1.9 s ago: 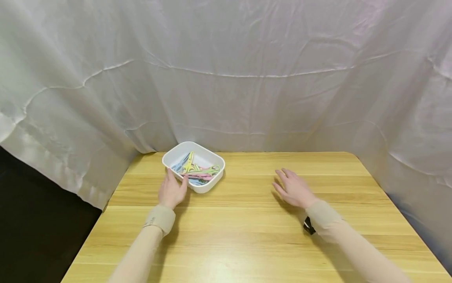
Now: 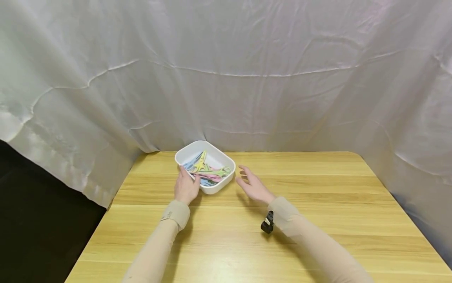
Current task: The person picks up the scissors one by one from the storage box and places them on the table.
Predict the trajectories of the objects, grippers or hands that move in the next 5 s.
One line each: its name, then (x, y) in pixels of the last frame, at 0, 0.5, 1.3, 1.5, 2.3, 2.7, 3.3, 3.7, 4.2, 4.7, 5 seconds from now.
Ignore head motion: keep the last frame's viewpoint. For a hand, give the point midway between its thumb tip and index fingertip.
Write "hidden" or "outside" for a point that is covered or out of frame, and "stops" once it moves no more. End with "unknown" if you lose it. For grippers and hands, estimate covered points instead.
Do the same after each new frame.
white plastic storage box: (205, 167) (209, 168) (210, 169) (211, 169) (216, 174) (219, 178) (218, 178) (217, 177) (221, 179) (229, 183) (235, 185)
left hand: (190, 170) (194, 171) (192, 170) (191, 169) (190, 169) (192, 168) (194, 170) (195, 169) (199, 168) (208, 168) (213, 169)
right hand: (238, 171) (236, 171) (236, 177) (236, 178) (241, 186) (243, 192) (239, 175) (236, 169) (242, 173) (251, 179) (257, 184)

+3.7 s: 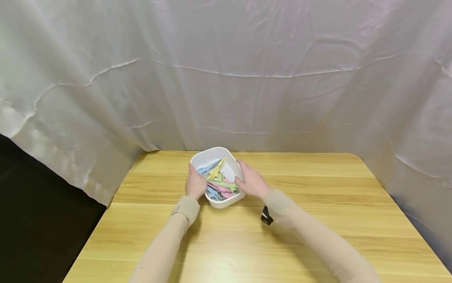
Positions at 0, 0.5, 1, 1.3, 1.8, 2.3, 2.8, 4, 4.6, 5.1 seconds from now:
white plastic storage box: (218, 177) (222, 179) (230, 182) (236, 185) (241, 189) (241, 189) (237, 190) stops
left hand: (195, 169) (199, 167) (208, 167) (214, 169) (221, 171) (221, 173) (217, 175) stops
right hand: (237, 168) (243, 173) (252, 179) (257, 184) (265, 192) (244, 189) (229, 196) (222, 197) (224, 197) (226, 195)

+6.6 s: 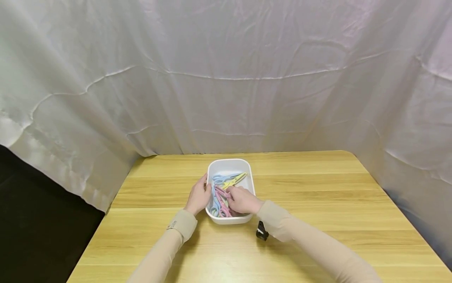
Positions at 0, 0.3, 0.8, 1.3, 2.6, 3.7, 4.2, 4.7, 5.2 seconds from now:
pink scissors: (227, 194) (228, 195) (231, 194) (234, 188) (244, 180) (265, 174) (271, 175) (273, 178) (270, 180)
right hand: (228, 197) (229, 196) (232, 196) (235, 189) (247, 181) (267, 175) (272, 175) (273, 179) (271, 179)

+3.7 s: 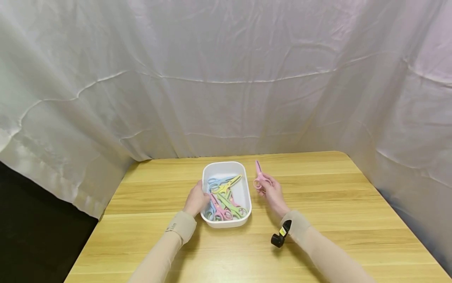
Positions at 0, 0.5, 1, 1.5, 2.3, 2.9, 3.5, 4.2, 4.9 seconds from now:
right hand: (261, 177) (267, 177) (268, 180) (266, 181) (263, 183) (264, 186) (266, 185) (269, 192) (269, 192)

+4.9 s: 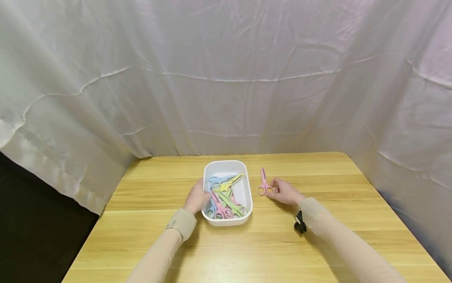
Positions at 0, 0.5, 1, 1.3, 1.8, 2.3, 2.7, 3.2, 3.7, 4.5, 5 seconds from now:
right hand: (270, 191) (269, 191) (272, 188) (273, 183) (258, 181) (232, 189) (222, 202) (216, 210) (217, 212) (221, 212) (222, 215)

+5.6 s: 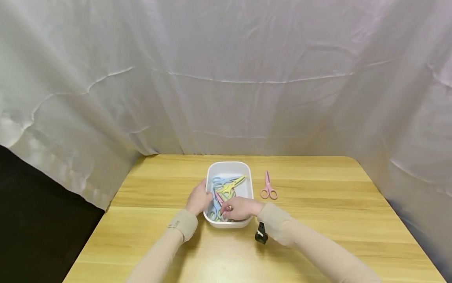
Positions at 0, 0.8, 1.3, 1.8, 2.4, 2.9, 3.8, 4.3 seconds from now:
pink scissors: (224, 207) (228, 205) (229, 204) (231, 203) (231, 202) (231, 200) (232, 193) (236, 188)
right hand: (224, 216) (229, 210) (228, 205) (228, 206) (232, 207) (229, 200) (233, 188) (239, 186)

